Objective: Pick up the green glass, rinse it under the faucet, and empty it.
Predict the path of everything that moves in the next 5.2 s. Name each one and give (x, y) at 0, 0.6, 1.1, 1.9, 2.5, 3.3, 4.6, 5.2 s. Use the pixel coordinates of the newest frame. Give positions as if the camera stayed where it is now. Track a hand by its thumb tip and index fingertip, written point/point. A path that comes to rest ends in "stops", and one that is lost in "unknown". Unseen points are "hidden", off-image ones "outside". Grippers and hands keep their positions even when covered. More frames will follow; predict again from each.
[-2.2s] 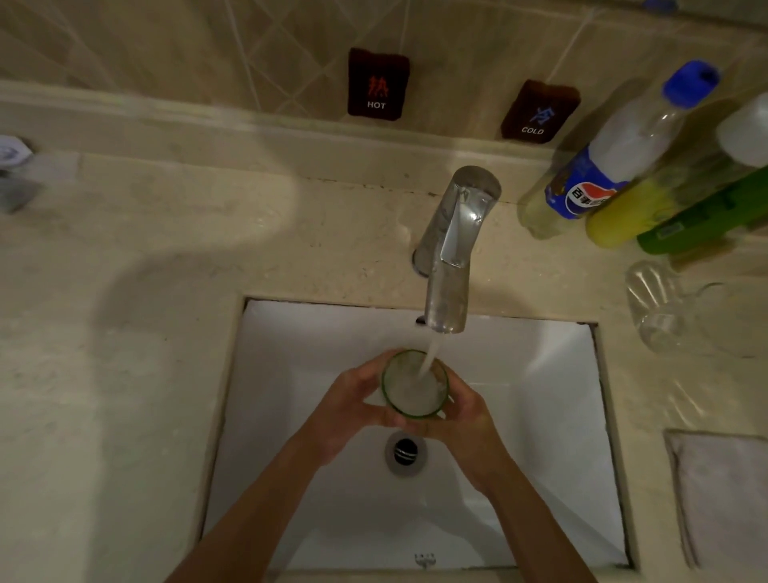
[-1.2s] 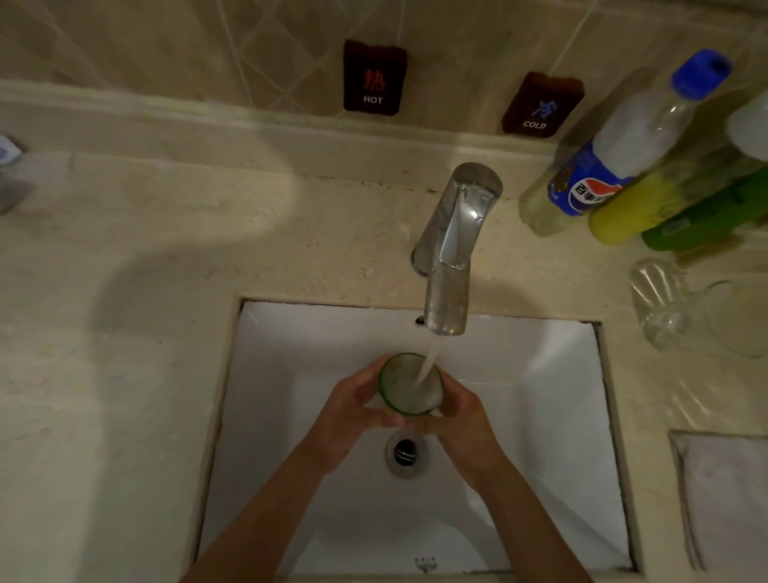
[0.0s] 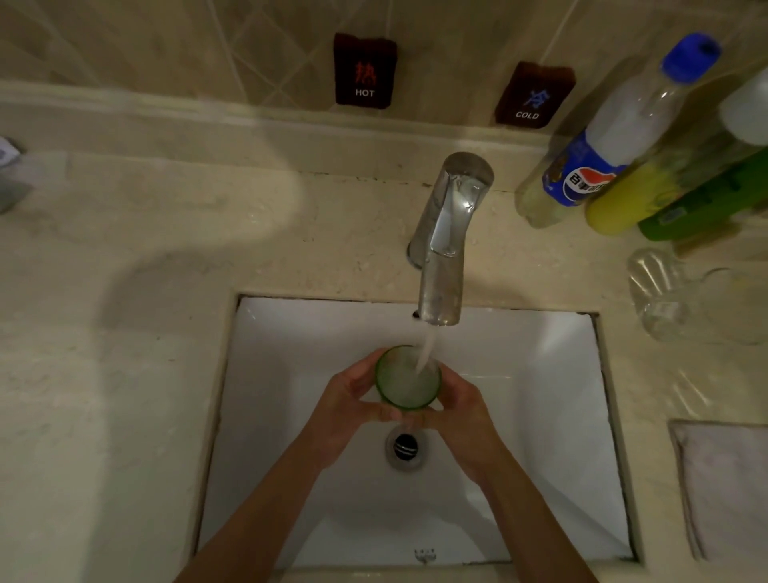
green glass: (408, 379) (408, 407) (406, 392) (402, 391) (404, 397) (397, 387) (408, 392) (424, 371)
left hand: (405, 423)/(402, 355) (400, 391)/(408, 380) (408, 355)/(414, 367) (389, 350)/(396, 353) (389, 354)/(416, 362) (413, 358)/(399, 359) (378, 357)/(415, 364) (410, 384)/(411, 346)
right hand: (401, 423)/(408, 365) (401, 418)/(400, 383) (420, 370)/(418, 361) (408, 369)/(419, 358) (429, 352)/(408, 355) (410, 360)/(419, 349) (445, 350)/(421, 348) (416, 411)/(424, 352)

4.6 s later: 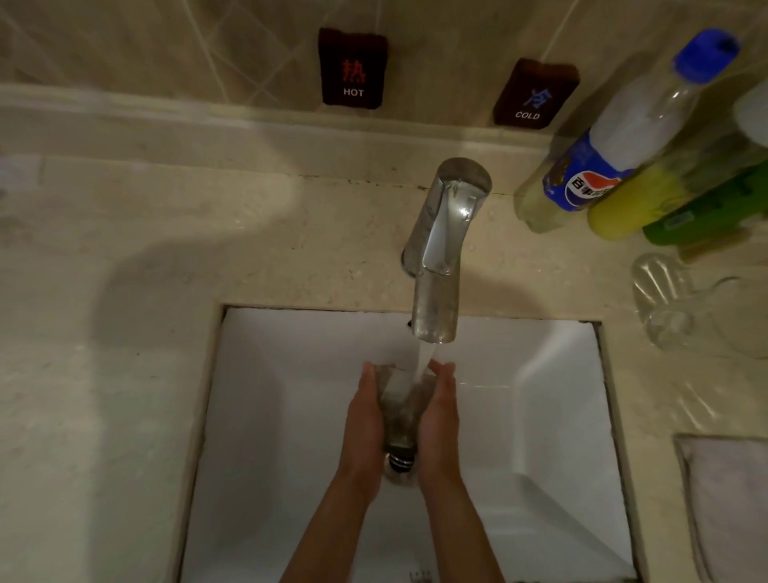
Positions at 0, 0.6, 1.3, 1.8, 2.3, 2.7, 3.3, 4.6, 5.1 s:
green glass: (403, 405) (419, 384) (402, 385) (404, 401) (403, 403) (400, 397) (411, 388) (416, 413) (489, 453)
left hand: (372, 369)/(410, 375) (404, 398)/(406, 357) (397, 435)/(394, 362) (392, 449)/(396, 376) (395, 454)/(395, 376) (402, 447)/(385, 371) (423, 440)/(410, 368) (445, 452)/(414, 388) (405, 464)/(452, 438)
right hand: (442, 362)/(417, 358) (411, 427)/(420, 364) (404, 436)/(405, 365) (401, 440)/(408, 374) (400, 400)/(396, 371) (404, 419)/(391, 373) (473, 363)/(475, 305) (425, 496)/(443, 391) (451, 530)/(492, 415)

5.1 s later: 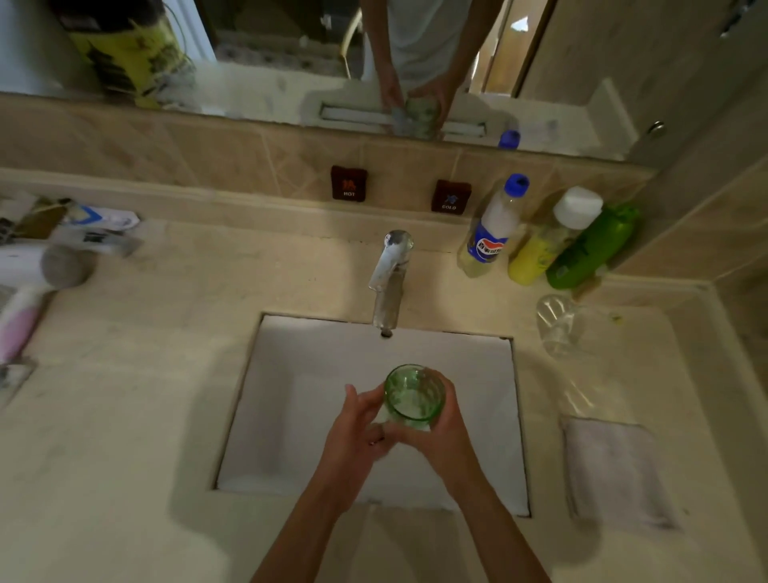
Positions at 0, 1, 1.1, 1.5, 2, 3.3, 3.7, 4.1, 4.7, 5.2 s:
green glass: (413, 398) (460, 430) (462, 430) (456, 432) (458, 437) (437, 421) (445, 438) (453, 451) (514, 422) (653, 389)
left hand: (356, 386)/(392, 389) (370, 487)/(361, 511) (369, 486)/(359, 508) (372, 483)/(360, 507) (370, 481)/(360, 504) (376, 482)/(360, 504) (375, 485)/(360, 507) stops
right hand: (384, 438)/(418, 379) (438, 469)/(462, 406) (439, 468)/(463, 407) (440, 466)/(458, 409) (438, 456)/(457, 406) (409, 432)/(433, 393) (412, 445)/(437, 408) (418, 458)/(445, 416) (492, 447)/(519, 389) (628, 409)/(665, 375)

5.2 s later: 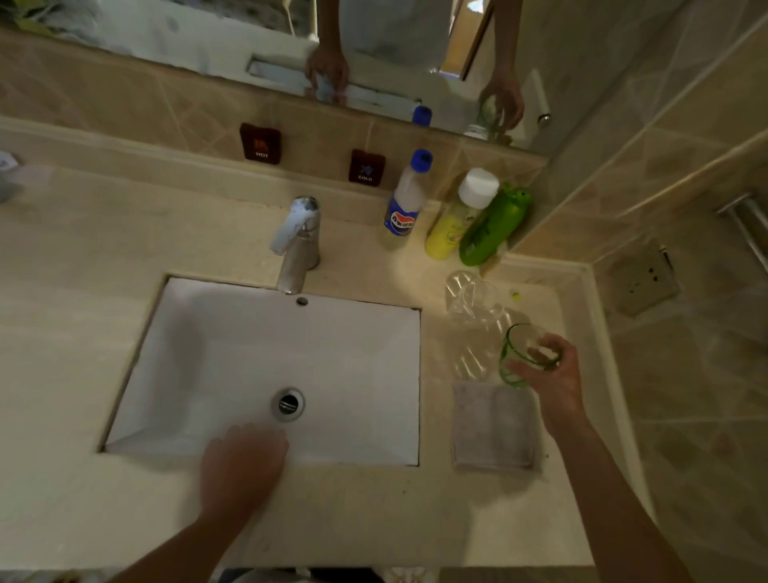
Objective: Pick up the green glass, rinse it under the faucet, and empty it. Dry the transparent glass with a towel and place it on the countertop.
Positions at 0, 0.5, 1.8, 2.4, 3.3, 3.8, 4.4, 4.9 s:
green glass: (527, 353) (534, 319) stops
transparent glass: (478, 305) (478, 305) (478, 305) (479, 303) (383, 402) (307, 421) (281, 435) (275, 427)
left hand: (277, 444)/(263, 467) (279, 443)/(265, 466) (277, 444)/(263, 467) (276, 443)/(264, 466) (275, 438)/(284, 437) (305, 452)/(301, 405) (315, 435)/(295, 405) (295, 424)/(288, 403)
right hand: (505, 370)/(538, 341) (514, 330)/(552, 310) (460, 340)/(495, 323) (449, 308)/(493, 293) (355, 429)/(393, 378) (318, 402)/(324, 389) (475, 391)/(479, 363) (482, 397)/(487, 386)

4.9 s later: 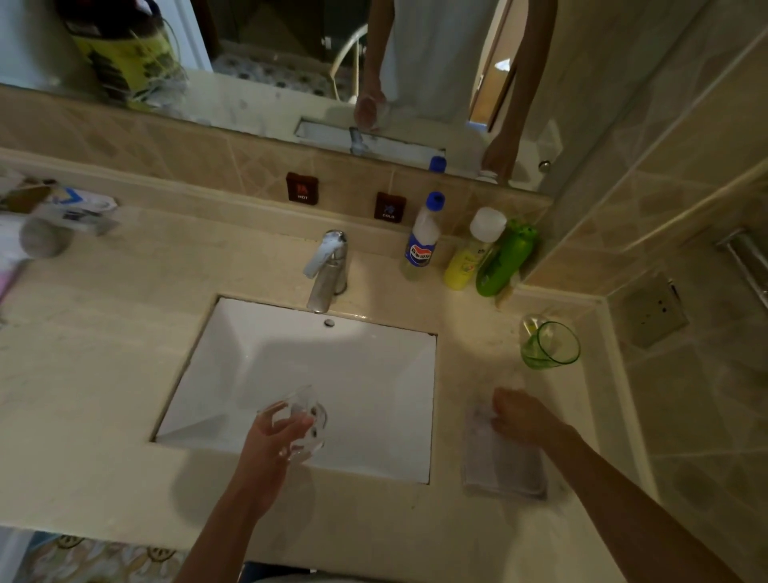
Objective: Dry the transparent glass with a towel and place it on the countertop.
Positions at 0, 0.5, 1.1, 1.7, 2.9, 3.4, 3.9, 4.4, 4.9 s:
transparent glass: (296, 426) (293, 408) (317, 378) (260, 346) (253, 354) (275, 364) (278, 355) stops
light gray towel: (504, 454) (523, 451) (327, 374) (215, 320) (246, 333) (279, 340) (241, 358) (255, 323) (271, 323)
left hand: (314, 424)/(309, 405) (313, 410)/(307, 386) (339, 365)/(337, 351) (261, 325)/(272, 324) (246, 329)/(261, 322) (261, 323)/(302, 346) (266, 317)/(290, 340) (265, 333)/(284, 318) (255, 319)/(298, 327)
right hand: (493, 421)/(500, 411) (524, 427)/(536, 432) (344, 352)/(326, 335) (238, 317)/(271, 280) (264, 327)/(272, 317) (307, 314)/(291, 329) (239, 361)/(309, 336) (273, 312)/(288, 301) (305, 311)/(279, 320)

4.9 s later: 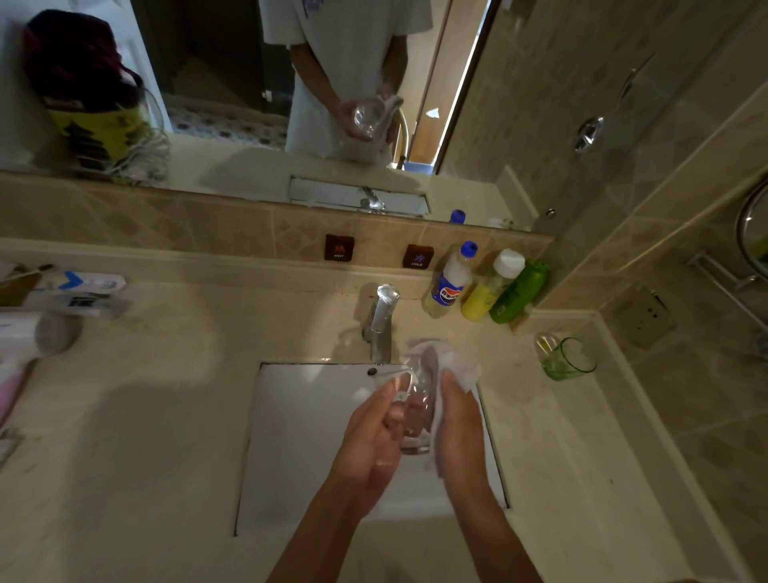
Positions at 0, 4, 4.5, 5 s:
transparent glass: (410, 411) (430, 468) (431, 430) (427, 434)
light gray towel: (444, 385) hidden (427, 459) (417, 465)
left hand: (398, 383)/(419, 383) (474, 446)/(441, 418) (396, 398)/(400, 426) (400, 392)/(415, 443)

